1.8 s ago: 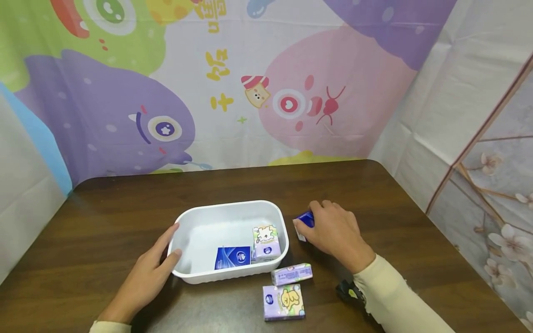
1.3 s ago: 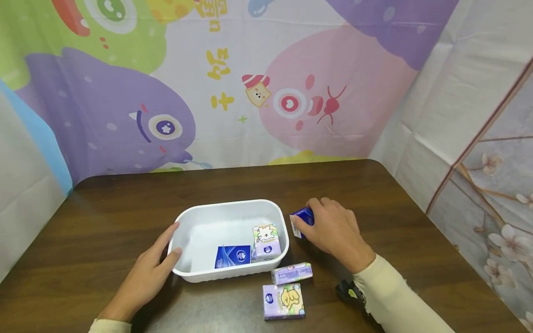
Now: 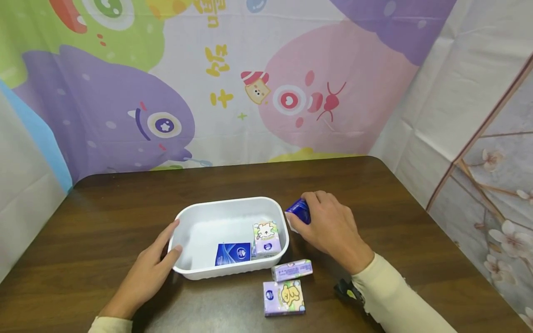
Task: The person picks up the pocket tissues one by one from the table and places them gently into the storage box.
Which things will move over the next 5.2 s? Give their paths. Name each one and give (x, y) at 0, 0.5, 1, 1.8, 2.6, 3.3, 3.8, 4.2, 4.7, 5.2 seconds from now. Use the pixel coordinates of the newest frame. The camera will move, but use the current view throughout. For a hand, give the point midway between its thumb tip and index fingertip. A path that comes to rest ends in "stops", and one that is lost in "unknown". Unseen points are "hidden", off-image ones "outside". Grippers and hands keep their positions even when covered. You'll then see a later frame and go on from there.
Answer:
dark blue pocket tissue pack: (298, 213) (298, 211) (296, 212) (283, 211) (254, 219) (246, 224) (244, 225) (240, 229) (238, 237) (238, 239)
right hand: (292, 206) (291, 206) (289, 206) (277, 206) (249, 215) (241, 222) (238, 223) (234, 228) (231, 238) (231, 241)

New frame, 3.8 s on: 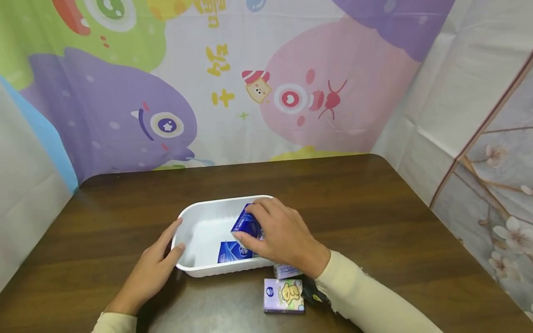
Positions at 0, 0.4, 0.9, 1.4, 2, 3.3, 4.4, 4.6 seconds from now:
dark blue pocket tissue pack: (246, 223) (242, 227) (240, 235) (239, 237) (238, 234) (234, 237) (233, 241) (235, 247)
right hand: (240, 221) (235, 226) (233, 236) (233, 239) (234, 244) (239, 238) stops

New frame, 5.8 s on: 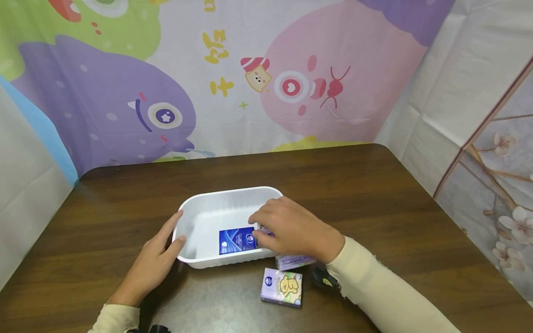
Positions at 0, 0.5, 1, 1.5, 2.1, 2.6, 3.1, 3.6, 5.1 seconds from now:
right hand: (251, 225) (264, 223) (278, 224) (289, 236) (297, 255) (296, 260) (294, 257) (295, 255) (297, 246)

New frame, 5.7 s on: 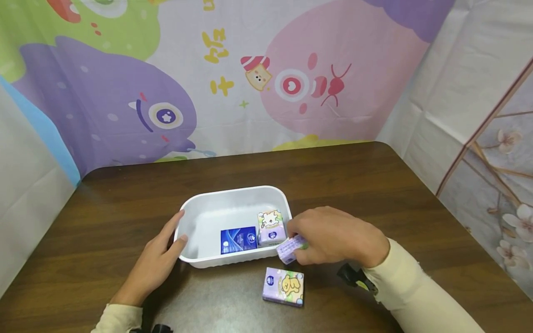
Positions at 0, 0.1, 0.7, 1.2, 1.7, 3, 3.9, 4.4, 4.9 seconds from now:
purple tissue pack with yellow bear: (291, 249) (292, 248) (289, 248) (286, 249) (284, 248) (275, 233) (275, 231) (274, 228) (275, 225)
right hand: (294, 244) (294, 243) (289, 241) (287, 242) (283, 241) (272, 227) (278, 222) (277, 217) (278, 211)

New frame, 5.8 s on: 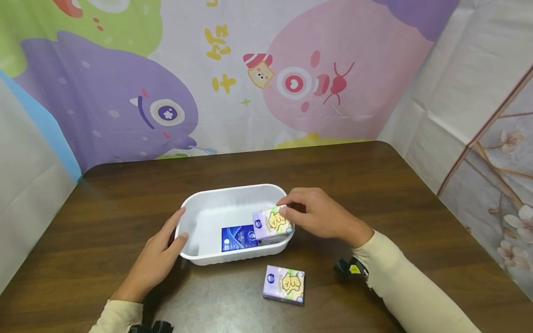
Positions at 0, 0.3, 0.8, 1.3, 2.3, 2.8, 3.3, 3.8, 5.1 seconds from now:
purple tissue pack with yellow bear: (272, 222) (270, 220) (266, 221) (264, 219) (259, 212) (250, 210) (243, 211) stops
right hand: (275, 208) (273, 207) (271, 207) (270, 205) (265, 198) (256, 196) (249, 197) stops

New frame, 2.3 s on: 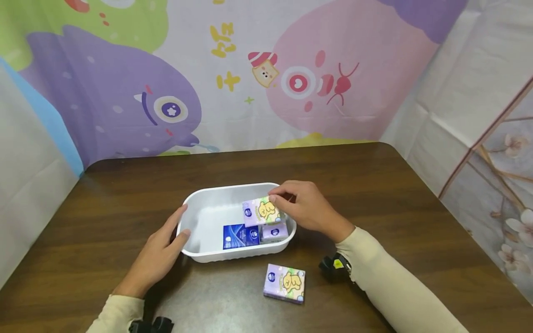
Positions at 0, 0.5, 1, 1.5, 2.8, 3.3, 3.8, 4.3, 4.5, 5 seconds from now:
purple tissue pack with yellow bear: (261, 211) (252, 208) (245, 209) (243, 209) (242, 211) (243, 211) (242, 213) stops
right hand: (267, 197) (259, 195) (252, 196) (250, 196) (251, 199) (251, 199) (251, 203) (252, 205) stops

